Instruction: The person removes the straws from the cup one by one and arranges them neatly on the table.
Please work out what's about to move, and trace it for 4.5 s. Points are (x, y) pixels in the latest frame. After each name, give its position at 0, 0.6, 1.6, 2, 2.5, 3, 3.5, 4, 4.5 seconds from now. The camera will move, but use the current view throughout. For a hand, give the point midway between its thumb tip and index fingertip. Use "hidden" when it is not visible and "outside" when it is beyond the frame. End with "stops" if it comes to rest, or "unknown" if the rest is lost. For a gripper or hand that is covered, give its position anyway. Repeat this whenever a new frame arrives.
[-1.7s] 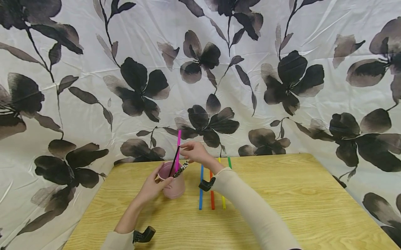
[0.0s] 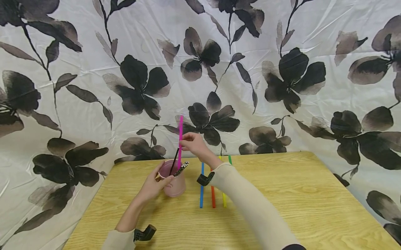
pink straw: (180, 142) (204, 121) (237, 151) (241, 164) (242, 172) (244, 177) stops
right hand: (175, 140) (200, 114) (230, 140) (234, 152) (234, 160) (233, 165) stops

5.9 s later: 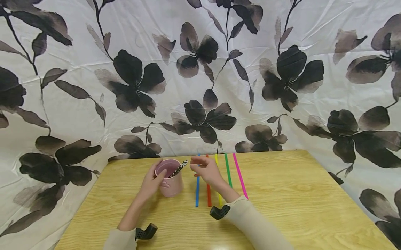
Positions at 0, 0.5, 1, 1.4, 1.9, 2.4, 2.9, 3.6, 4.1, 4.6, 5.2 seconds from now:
black patterned straw: hidden (178, 170) (178, 171) (184, 166) (214, 152) (238, 157) (247, 167) (249, 174) (250, 179) stops
right hand: (185, 162) (179, 166) (178, 166) (187, 158) (217, 137) (235, 136) (236, 145) (237, 158) (238, 163) stops

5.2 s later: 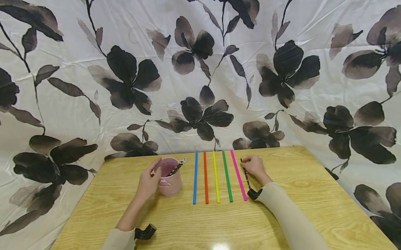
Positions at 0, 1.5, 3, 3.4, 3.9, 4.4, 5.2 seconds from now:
plain black straw: hidden hidden (186, 160) (213, 151) (242, 157) (252, 165) (252, 173)
right hand: (235, 162) (196, 160) (188, 150) (212, 136) (236, 137) (242, 143) (240, 156)

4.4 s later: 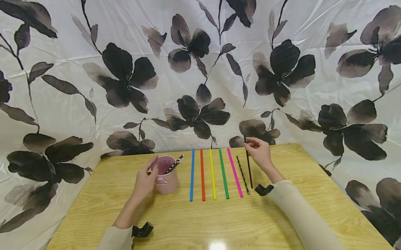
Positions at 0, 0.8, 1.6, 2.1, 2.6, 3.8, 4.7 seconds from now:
plain black straw: (248, 162) (248, 170) stops
right hand: (238, 141) (236, 154) (235, 157) (236, 157) (236, 158) (236, 158) (194, 153)

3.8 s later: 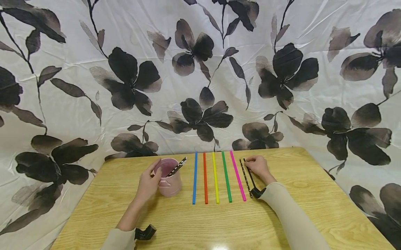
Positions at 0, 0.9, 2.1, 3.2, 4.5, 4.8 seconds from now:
black patterned straw: hidden hidden (177, 165) (236, 148) (255, 169) (256, 171)
right hand: (239, 161) (197, 155) (180, 156) (230, 126) (242, 152) (243, 155)

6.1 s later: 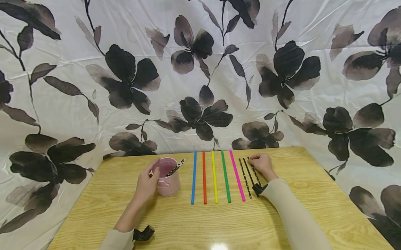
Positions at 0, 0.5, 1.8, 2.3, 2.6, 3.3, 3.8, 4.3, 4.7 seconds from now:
black patterned straw: hidden hidden hidden (177, 167) (178, 168) (180, 162) (215, 146) (252, 154) (262, 162)
right hand: (242, 158) (243, 158) (187, 160) (176, 163) (175, 165) (182, 155) (219, 136) (243, 134) (249, 143)

